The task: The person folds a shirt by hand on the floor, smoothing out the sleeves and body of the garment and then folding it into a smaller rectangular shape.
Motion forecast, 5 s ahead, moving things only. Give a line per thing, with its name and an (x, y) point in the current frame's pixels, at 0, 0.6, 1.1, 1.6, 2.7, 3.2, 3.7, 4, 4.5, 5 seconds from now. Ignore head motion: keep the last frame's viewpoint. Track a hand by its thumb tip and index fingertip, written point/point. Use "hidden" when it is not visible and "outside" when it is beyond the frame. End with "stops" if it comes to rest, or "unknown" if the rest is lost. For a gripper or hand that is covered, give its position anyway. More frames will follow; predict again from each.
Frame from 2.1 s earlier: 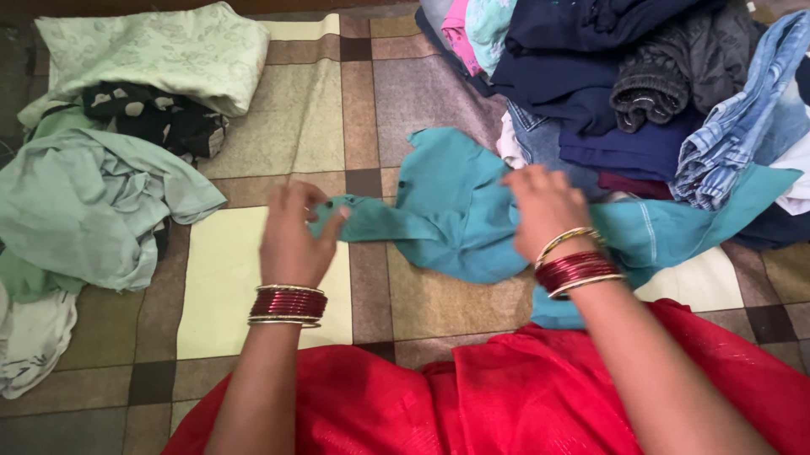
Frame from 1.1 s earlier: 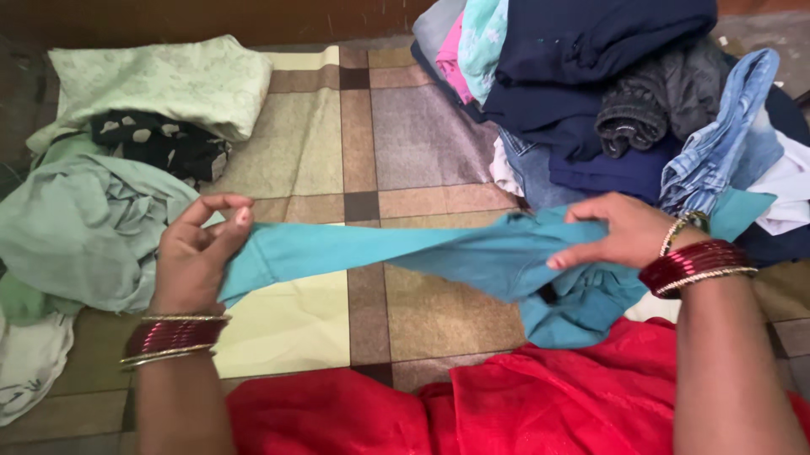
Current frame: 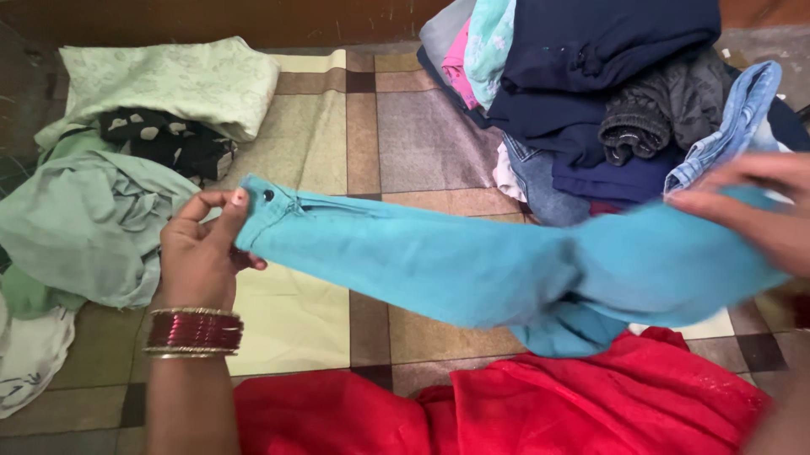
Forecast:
teal button-up shirt: (557, 272) (527, 259) (528, 257) (526, 253) (526, 248) (530, 251) (528, 252) (539, 263) (517, 261) (512, 259)
left hand: (237, 199)/(241, 202) (471, 301)/(459, 254) (333, 235)/(303, 205) (448, 284)/(426, 237) (430, 259)/(400, 214) (347, 232)/(306, 202) (348, 238)/(316, 206) (309, 255)/(296, 220) (256, 268)/(282, 239) (269, 259)/(283, 243)
right hand: (679, 209)/(689, 198) (448, 296)/(444, 247) (446, 283)/(461, 240) (450, 288)/(461, 242) (448, 288)/(460, 240) (448, 285)/(461, 238) (450, 287)/(462, 242) (453, 317)/(455, 251) (447, 340)/(444, 313) (459, 319)/(450, 311)

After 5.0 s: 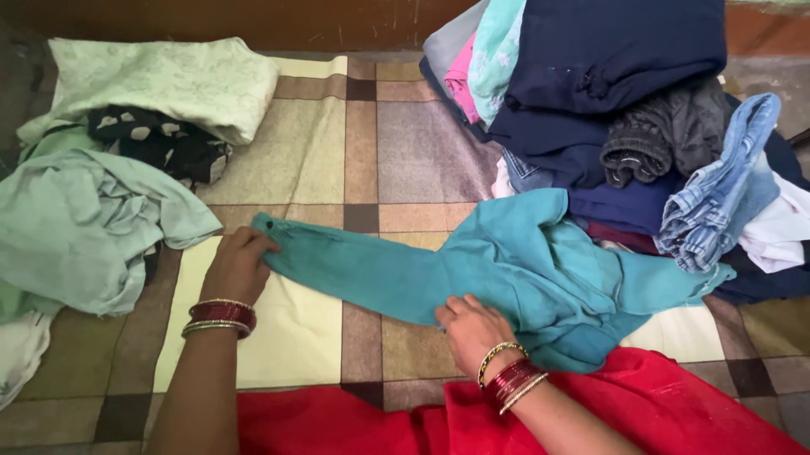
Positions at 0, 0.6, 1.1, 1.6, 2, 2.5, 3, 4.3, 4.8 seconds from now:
teal button-up shirt: (513, 273) (532, 274) (530, 256) (532, 267) (509, 274) (451, 317) (487, 306) (511, 314) (512, 316)
left hand: (259, 266)/(275, 250) (268, 230)/(268, 225) (239, 212)/(219, 205) (218, 208)/(207, 196) (186, 206)/(180, 183) (197, 232)/(183, 216) (430, 309)/(413, 259) (444, 307)/(430, 258) (287, 260)/(243, 232)
right hand: (458, 333)/(448, 324) (444, 316)/(466, 287) (496, 296)/(485, 278) (465, 318)/(471, 270) (519, 279)/(510, 279) (480, 282)/(474, 263) (449, 358)/(442, 324) (467, 330)/(448, 309) (475, 344)/(454, 315)

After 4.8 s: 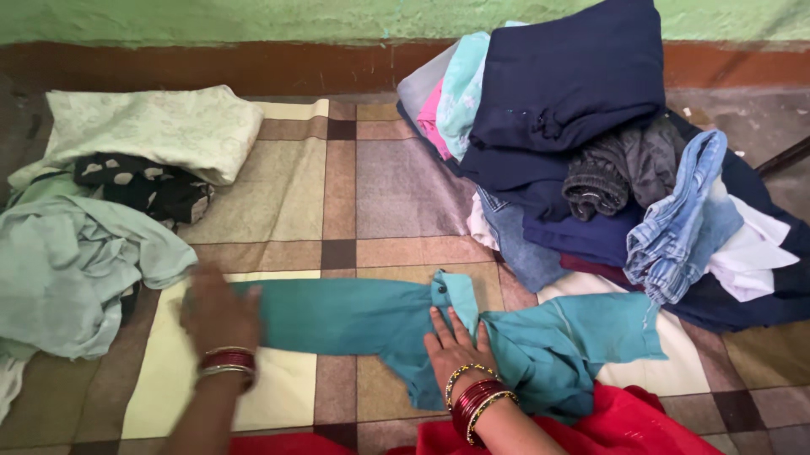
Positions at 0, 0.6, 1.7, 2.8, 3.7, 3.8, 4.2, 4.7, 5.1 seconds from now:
teal button-up shirt: (487, 341) (484, 331) (471, 330) (400, 278) (391, 305) (390, 307) (390, 301) (255, 336) (215, 330)
left hand: (272, 288)/(230, 261) (242, 271)/(201, 248) (385, 305)/(368, 264) (356, 288)/(336, 267) (221, 234)/(203, 212) (249, 236)/(238, 216) (350, 338)/(372, 301) (221, 272)/(238, 243) (285, 301)/(299, 264)
right hand: (451, 370)/(432, 341) (414, 368)/(430, 338) (424, 372)/(422, 332) (434, 347)/(438, 308) (532, 257)/(540, 231) (502, 265)/(520, 238) (459, 352)/(441, 329) (474, 318)/(460, 304) (444, 341)/(436, 317)

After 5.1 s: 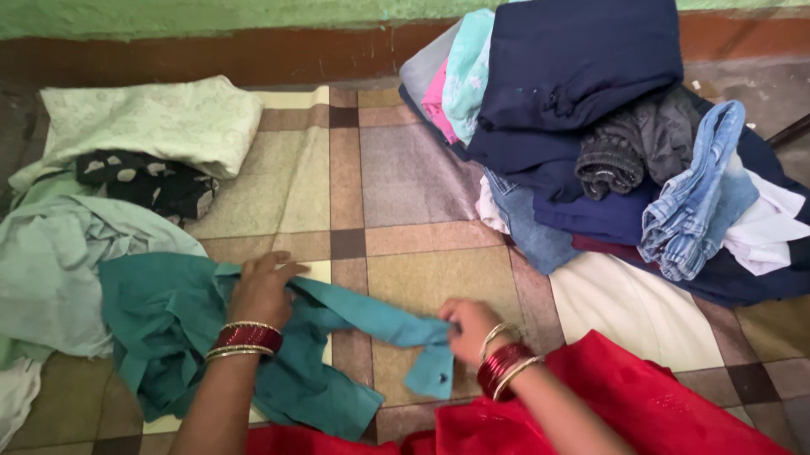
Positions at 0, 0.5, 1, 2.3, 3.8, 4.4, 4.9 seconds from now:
teal button-up shirt: (221, 335) (221, 335) (255, 327) (244, 319) (248, 318) (245, 325) (272, 310)
left hand: (291, 302)/(303, 263) (301, 269)/(292, 237) (368, 313)/(367, 300) (330, 336)/(294, 283) (338, 337)/(298, 272) (318, 295)/(314, 251) (273, 265)/(268, 244)
right hand: (454, 335)/(445, 310) (484, 273)/(482, 270) (475, 282)/(502, 262) (407, 297)/(403, 264) (461, 292)/(464, 254) (512, 305)/(514, 283) (523, 248)/(523, 237)

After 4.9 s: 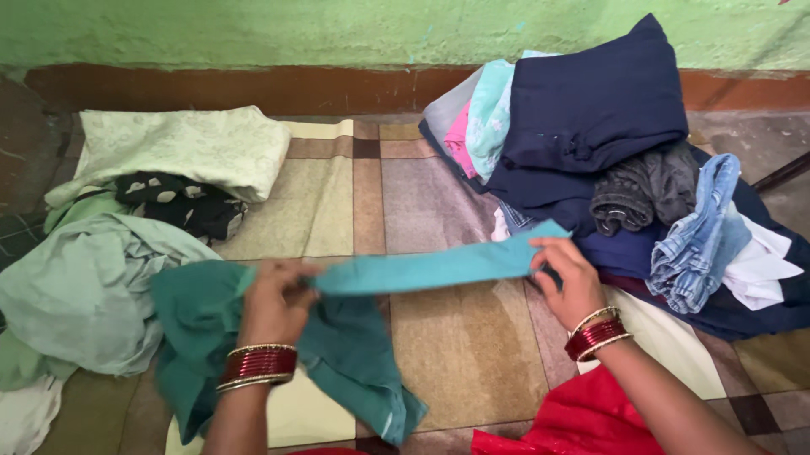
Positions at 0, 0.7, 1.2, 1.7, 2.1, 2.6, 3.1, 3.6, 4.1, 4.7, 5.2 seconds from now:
teal button-up shirt: (304, 331) (325, 344) (351, 344) (398, 331) (415, 334) (408, 366) (429, 353) (435, 327) (416, 374) (406, 374) (401, 363)
left hand: (306, 287)/(303, 266) (344, 366)/(353, 360) (377, 336)/(371, 328) (323, 297)/(323, 273) (354, 324)/(349, 293) (347, 385)/(343, 363) (419, 318)/(401, 272) (354, 269)/(350, 243) (368, 396)/(365, 378) (362, 308)/(351, 296) (356, 307)/(350, 292)
right hand: (540, 276)/(542, 266) (422, 366)/(420, 319) (431, 373)/(435, 300) (492, 282)/(488, 261) (471, 344)/(461, 339) (443, 363)/(435, 325) (469, 303)/(472, 299) (549, 286)/(534, 268) (470, 329)/(499, 317) (489, 325)/(486, 311) (469, 306)/(482, 287)

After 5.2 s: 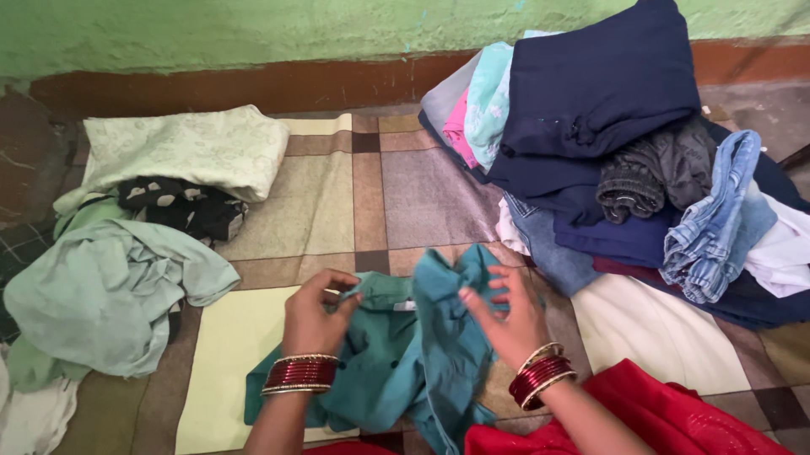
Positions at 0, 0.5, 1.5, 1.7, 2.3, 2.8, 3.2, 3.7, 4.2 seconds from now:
teal button-up shirt: (405, 354) (402, 352) (417, 356) (420, 356) (425, 371) (444, 375) (449, 360) (458, 370) (550, 6)
left hand: (358, 298)/(352, 284) (361, 297)/(342, 281) (415, 350)/(410, 339) (405, 351)/(415, 331) (393, 332)/(388, 327) (393, 319)/(392, 304) (388, 325)/(395, 300) (392, 324)/(393, 286) outside
right hand: (474, 295)/(488, 276) (425, 382)/(435, 371) (445, 333)/(428, 310) (444, 339)/(414, 308) (477, 334)/(461, 327) (528, 322)/(546, 300) (555, 312)/(563, 293) (560, 327)/(553, 287) outside

